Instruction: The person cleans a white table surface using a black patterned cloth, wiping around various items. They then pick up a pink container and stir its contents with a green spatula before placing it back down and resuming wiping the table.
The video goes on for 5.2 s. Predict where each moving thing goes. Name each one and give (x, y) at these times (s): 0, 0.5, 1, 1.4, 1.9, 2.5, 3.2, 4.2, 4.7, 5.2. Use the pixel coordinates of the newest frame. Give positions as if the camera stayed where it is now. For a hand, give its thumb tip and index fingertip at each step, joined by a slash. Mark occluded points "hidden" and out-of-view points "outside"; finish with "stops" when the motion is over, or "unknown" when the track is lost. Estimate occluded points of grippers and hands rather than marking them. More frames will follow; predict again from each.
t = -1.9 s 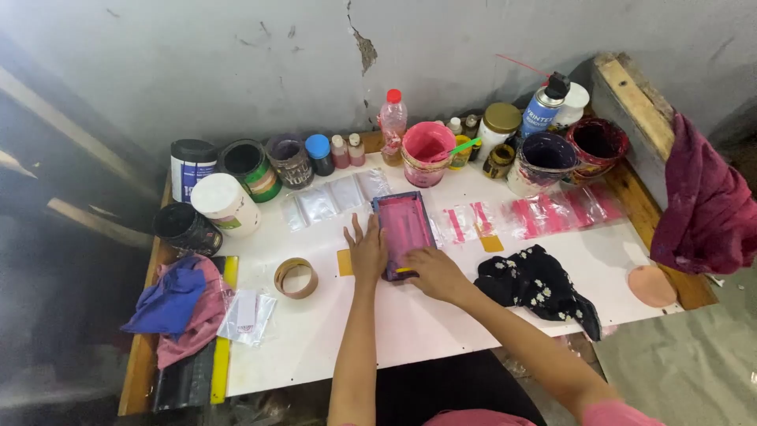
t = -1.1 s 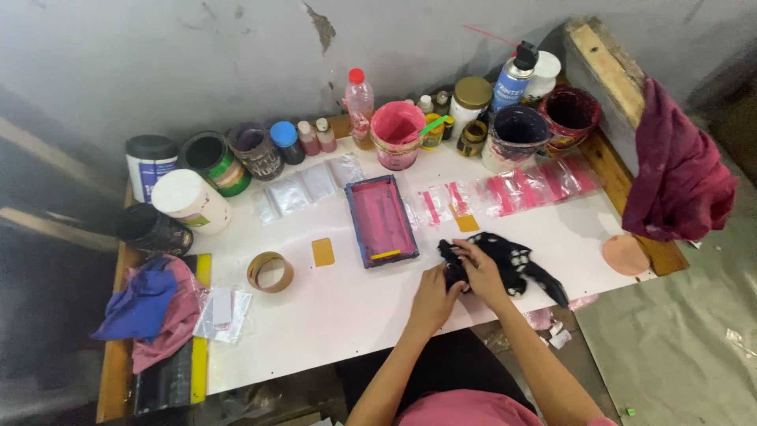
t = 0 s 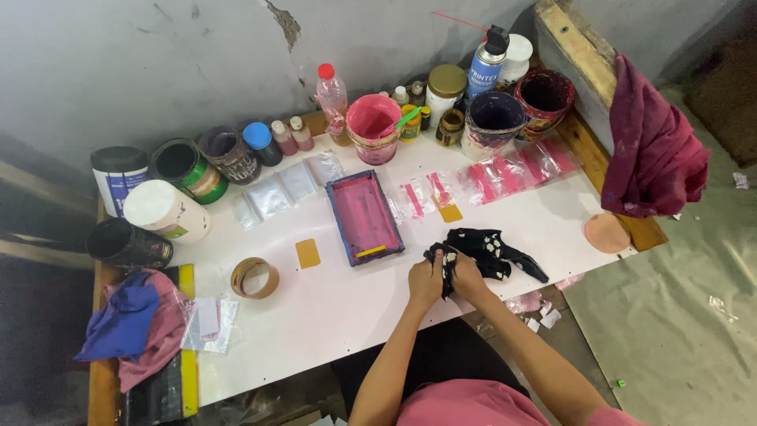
black floral cloth: (473, 254) (477, 255) (472, 254) (468, 255) (464, 255) (477, 253) (451, 267) stops
left hand: (438, 249)/(438, 277) (437, 263)/(437, 260) (430, 240)/(437, 266) (425, 244)/(436, 269) (427, 245)/(436, 268) (450, 252)/(443, 269) (348, 249)/(350, 251) (352, 236)/(342, 247) (347, 236)/(341, 246) (344, 236)/(339, 247)
right hand: (446, 257)/(439, 250) (445, 244)/(436, 249) (456, 246)/(438, 250) (475, 237)/(440, 243) (499, 231)/(456, 223) (475, 238)/(452, 236) (449, 212)/(457, 198) stops

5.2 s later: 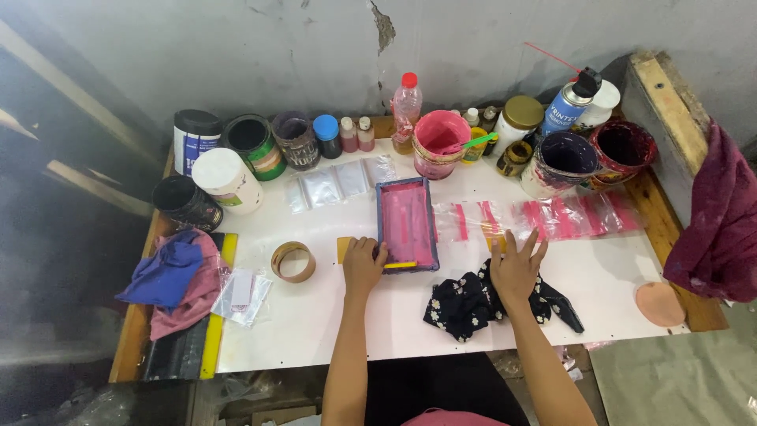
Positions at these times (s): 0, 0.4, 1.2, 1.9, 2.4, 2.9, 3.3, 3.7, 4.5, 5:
blue screen printing frame with pink ink: (406, 226) (403, 222) (327, 260) (284, 255) stops
small yellow squeegee: (401, 264) (396, 265) (338, 306) (293, 290) stops
clear plastic strip with pink stripes: (467, 221) (467, 221) (467, 221) (467, 221) (467, 221) (467, 221) (467, 221) (445, 224) stops
left hand: (385, 242)/(376, 252) (381, 243)/(374, 253) (310, 290)/(305, 307) (261, 282)/(259, 297) (248, 286)/(244, 291) (389, 249)/(382, 249) (386, 236)/(376, 238) (390, 238)/(385, 242) (391, 237)/(389, 230) (386, 244)/(394, 230)
right hand: (496, 242)/(510, 233) (497, 243)/(511, 234) (376, 290)/(366, 273) (321, 265)/(316, 258) (334, 264)/(329, 256) (489, 232)/(491, 227) (512, 234)/(514, 230) (508, 234)/(511, 231) (508, 231)/(509, 223) (499, 234)/(499, 220)

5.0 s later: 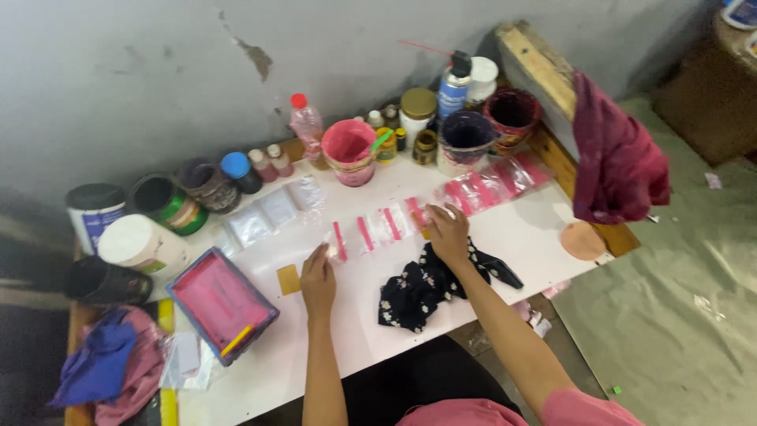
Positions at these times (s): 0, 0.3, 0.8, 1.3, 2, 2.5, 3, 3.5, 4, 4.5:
black floral cloth: (433, 282) (433, 282) (433, 282) (433, 282) (433, 282) (433, 282) (433, 282) (448, 278) (382, 255) (392, 249)
clear plastic strip with pink stripes: (378, 227) (404, 214) (494, 180) (496, 180) (491, 182) stops
left hand: (324, 261)/(327, 245) (350, 250)/(350, 231) (440, 213)/(437, 191) (448, 212)/(440, 189) (449, 213)/(440, 192) (450, 216)/(441, 194) (449, 217)/(441, 193) (452, 278)/(447, 262) (366, 299)/(353, 278) (352, 295)/(339, 274)
right hand: (430, 220)/(425, 207) (461, 204)/(456, 187) (551, 156)/(549, 147) (555, 151)/(549, 150) (544, 155)/(544, 159) (542, 166)/(541, 157) (546, 173)/(543, 165) (486, 222)/(481, 211) (359, 259)/(362, 236) (378, 242)/(371, 226)

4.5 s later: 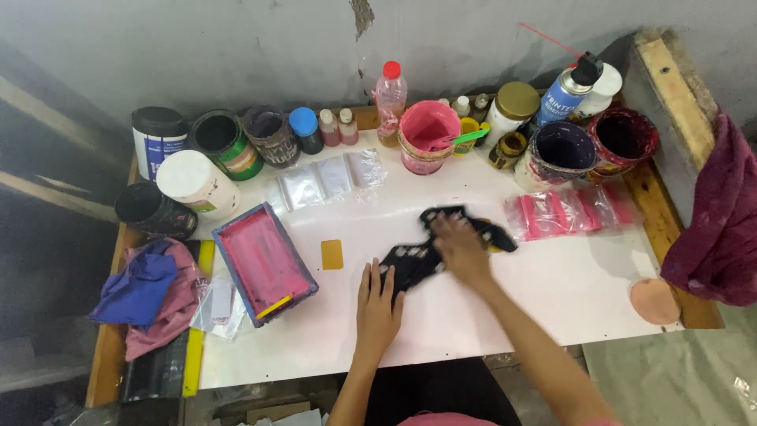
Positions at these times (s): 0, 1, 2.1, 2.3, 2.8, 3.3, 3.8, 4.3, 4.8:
black floral cloth: (440, 246) (442, 226) (435, 265) (428, 282) (471, 298) (449, 253) (444, 248) (439, 262) (486, 277)
left hand: (401, 292)/(393, 266) (366, 288)/(351, 267) (425, 312)/(416, 291) (420, 310)/(432, 292) (433, 303)/(431, 283) (386, 290)/(386, 283) (371, 287)/(378, 293) stops
right hand: (436, 241)/(432, 221) (433, 202)/(445, 182) (451, 314)/(452, 300) (449, 336)/(459, 342) (489, 251)/(504, 250) (412, 226)/(431, 206) (404, 226)/(401, 205) (408, 233)/(411, 211) (461, 243)/(481, 223)

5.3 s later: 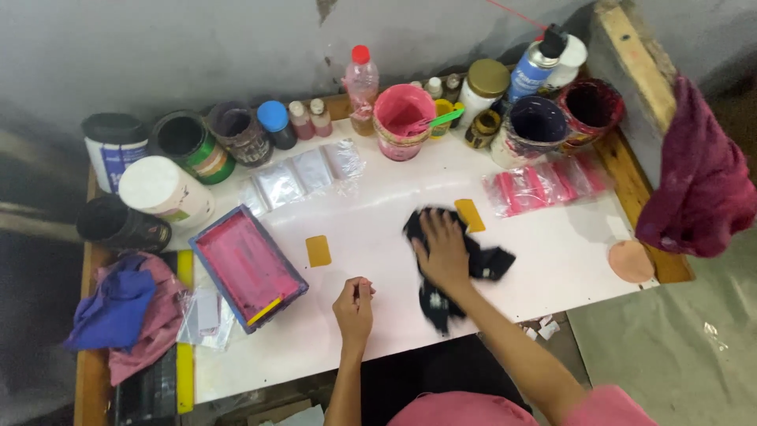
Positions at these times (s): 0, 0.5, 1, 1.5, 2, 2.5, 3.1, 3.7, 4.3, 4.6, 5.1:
black floral cloth: (451, 263) (405, 249) (388, 247) (372, 265) (537, 293) (452, 275) (354, 256) (344, 266) (320, 329) (450, 271) (410, 220)
left hand: (362, 282)/(370, 285) (355, 283)/(364, 289) (349, 282)/(359, 291) (345, 284)/(361, 305) (351, 279)/(361, 301) (353, 282)/(354, 286) (302, 293)/(285, 293) (263, 306)/(242, 299) (283, 355)/(282, 346) (330, 270)/(352, 260) (336, 268)/(347, 261)
right hand: (415, 242)/(423, 214) (373, 226)/(369, 208) (351, 230)/(348, 209) (334, 262)/(331, 234) (522, 258)/(549, 248) (419, 254)/(414, 234) (320, 257)/(300, 246) (300, 269)/(290, 242) (324, 350)/(311, 331) (419, 252)/(417, 229) (381, 193)/(378, 174)

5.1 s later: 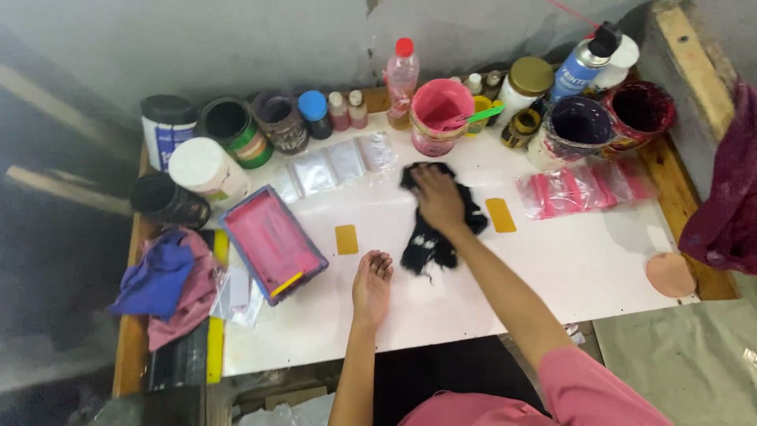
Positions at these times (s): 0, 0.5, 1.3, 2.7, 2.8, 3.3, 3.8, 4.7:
black floral cloth: (440, 217) (468, 198) (461, 201) (465, 250) (477, 220) (488, 239) (468, 243) (520, 294)
left hand: (365, 258)/(376, 253) (369, 257)/(379, 249) (368, 255)/(379, 247) (377, 260)/(384, 261) (392, 265)/(394, 264) (438, 204)/(416, 189) (419, 192)/(411, 185) (486, 127)/(444, 97)
right hand: (413, 188)/(411, 170) (454, 164)/(468, 145) (429, 175)/(453, 154) (436, 221)/(431, 206) (454, 192)/(454, 172) (465, 208)/(464, 188) (442, 228)/(439, 203) (485, 272)/(494, 244)

